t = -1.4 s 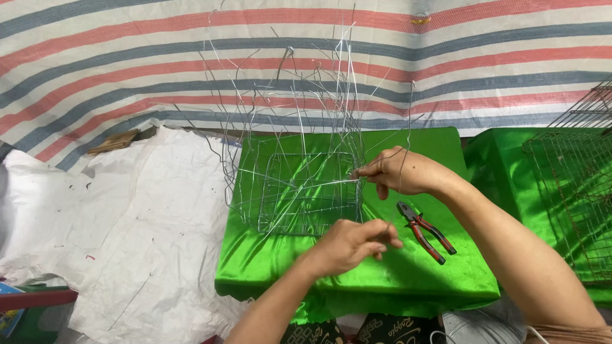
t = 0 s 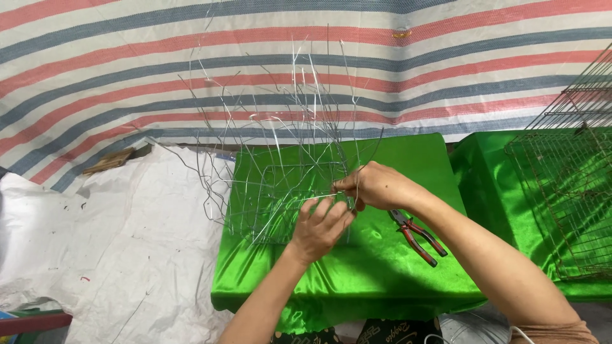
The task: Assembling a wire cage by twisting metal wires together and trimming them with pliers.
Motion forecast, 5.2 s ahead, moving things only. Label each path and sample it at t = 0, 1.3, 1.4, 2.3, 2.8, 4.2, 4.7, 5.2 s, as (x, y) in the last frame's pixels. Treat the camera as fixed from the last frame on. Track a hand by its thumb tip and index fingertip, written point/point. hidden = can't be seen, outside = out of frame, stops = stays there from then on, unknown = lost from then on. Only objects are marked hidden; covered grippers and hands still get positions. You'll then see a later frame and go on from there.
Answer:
left hand: (350, 217)/(347, 214) (351, 209)/(337, 203) (352, 224)/(338, 219) (341, 213)/(344, 220) (332, 216)/(337, 205) (348, 187)/(341, 190) (356, 187)/(347, 188) (350, 177)/(335, 192)
right hand: (348, 192)/(333, 189) (341, 203)/(341, 200) (340, 206)/(344, 207) (349, 167)/(350, 168) (347, 176)/(350, 185) (352, 173)/(355, 177) (354, 169)/(362, 181) (341, 160)/(349, 180)

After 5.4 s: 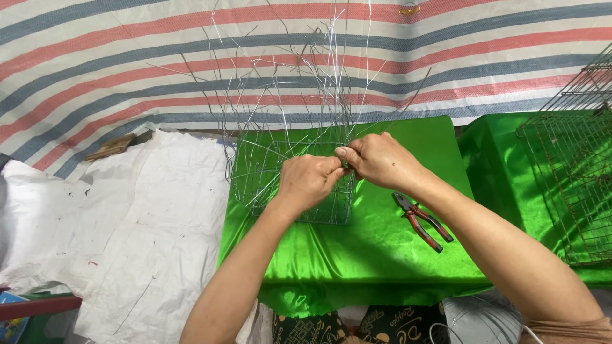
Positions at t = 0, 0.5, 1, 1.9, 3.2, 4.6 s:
left hand: (345, 165)/(329, 179) (344, 164)/(329, 180) (346, 169)/(330, 185) (353, 180)/(345, 186) (346, 181)/(337, 183) (353, 184)/(348, 175)
right hand: (336, 146)/(348, 168) (340, 151)/(349, 168) (377, 155)/(373, 126) (397, 128)/(399, 137) (344, 189)/(343, 163) (360, 213)/(346, 218)

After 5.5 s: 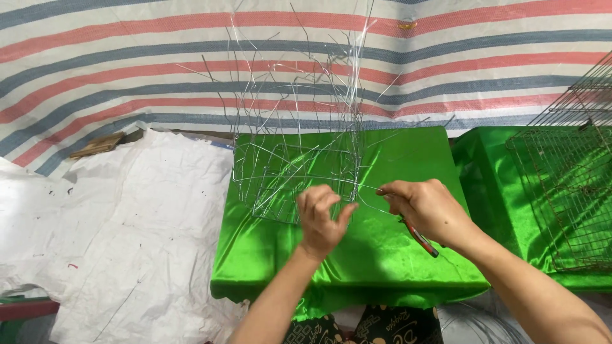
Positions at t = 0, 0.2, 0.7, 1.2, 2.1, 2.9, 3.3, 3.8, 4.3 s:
unfinished silver wire cage: (298, 162) (296, 164) (297, 169) (300, 168) (303, 158) (308, 153) (305, 155) (307, 153) (308, 159)
left hand: (354, 207)/(340, 199) (356, 205)/(347, 193) (366, 191)/(358, 176) (369, 190)/(367, 178) (353, 188)/(357, 182) (352, 202)/(358, 194) (352, 206)/(358, 196) (349, 207)/(358, 201) (351, 202)/(362, 208)
right hand: (390, 199)/(379, 194) (394, 192)/(384, 189) (398, 188)/(391, 186) (374, 208)/(367, 192) (387, 216)/(379, 209) (375, 242)/(363, 234) (402, 226)/(394, 214) (370, 255)/(360, 268) (380, 221)/(375, 213)

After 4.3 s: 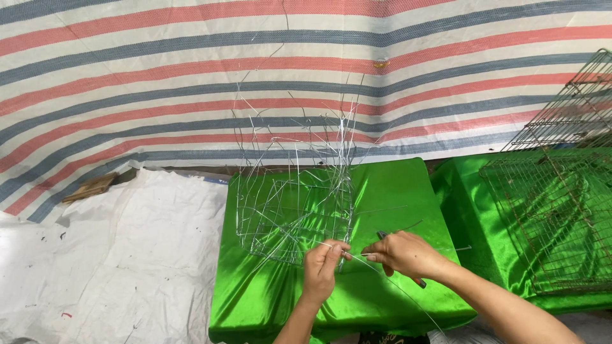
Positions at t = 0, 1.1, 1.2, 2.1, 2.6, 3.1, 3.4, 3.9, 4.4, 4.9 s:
left hand: (338, 246)/(349, 249) (341, 250)/(346, 252) (341, 250)/(344, 254) (346, 262)/(349, 264) (354, 255)/(355, 257) (352, 258)/(356, 255) (349, 256)/(355, 252) (333, 268)/(332, 259) (357, 251)/(352, 242) (354, 250)/(354, 247)
right hand: (367, 260)/(362, 251) (354, 233)/(357, 235) (365, 230)/(365, 236) (354, 240)/(363, 238) (358, 254)/(359, 266) (355, 272)/(363, 288) (373, 261)/(365, 261) (380, 251)/(375, 256) (377, 263)/(370, 256) (362, 292)/(352, 282)

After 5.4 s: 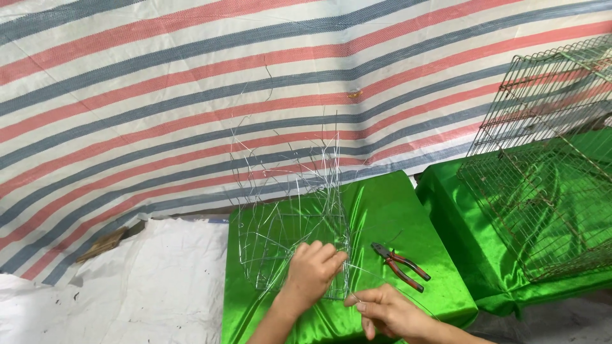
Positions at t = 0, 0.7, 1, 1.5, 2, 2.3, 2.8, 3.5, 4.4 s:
unfinished silver wire cage: (292, 232) (291, 231) (290, 234) (292, 232) (294, 231) (298, 232) (299, 234) (300, 237) (306, 234)
left hand: (341, 262)/(345, 255) (340, 255)/(340, 247) (335, 253)/(334, 240) (328, 256)/(320, 257) (329, 265)/(331, 251) (330, 264)/(335, 254) (338, 262)/(345, 257) (340, 259)/(350, 253) (327, 259)/(339, 258)
right hand: (355, 306)/(342, 306) (361, 319)/(352, 306) (358, 319)/(349, 311) (364, 315)/(355, 308) (366, 322)/(355, 313) (355, 333)/(340, 326) (350, 295)/(332, 302) (315, 171)/(316, 196) (389, 274)/(399, 265)

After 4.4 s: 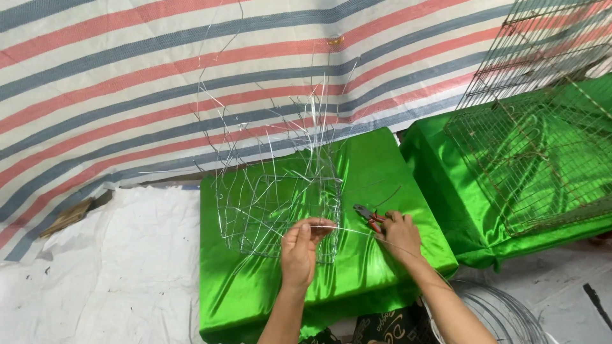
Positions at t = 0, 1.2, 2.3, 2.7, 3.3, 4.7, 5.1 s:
red and black pliers: (375, 221) (337, 270) (336, 270) (337, 271) (338, 272) (343, 270) (343, 274)
left hand: (308, 224)/(321, 223) (315, 219)/(328, 219) (320, 222)/(333, 223) stops
right hand: (373, 234)/(383, 224) (349, 308)/(318, 287) (350, 303)/(330, 284) (347, 311)/(327, 290) (347, 312)/(329, 295) (356, 310)/(334, 293) (352, 310)/(341, 301)

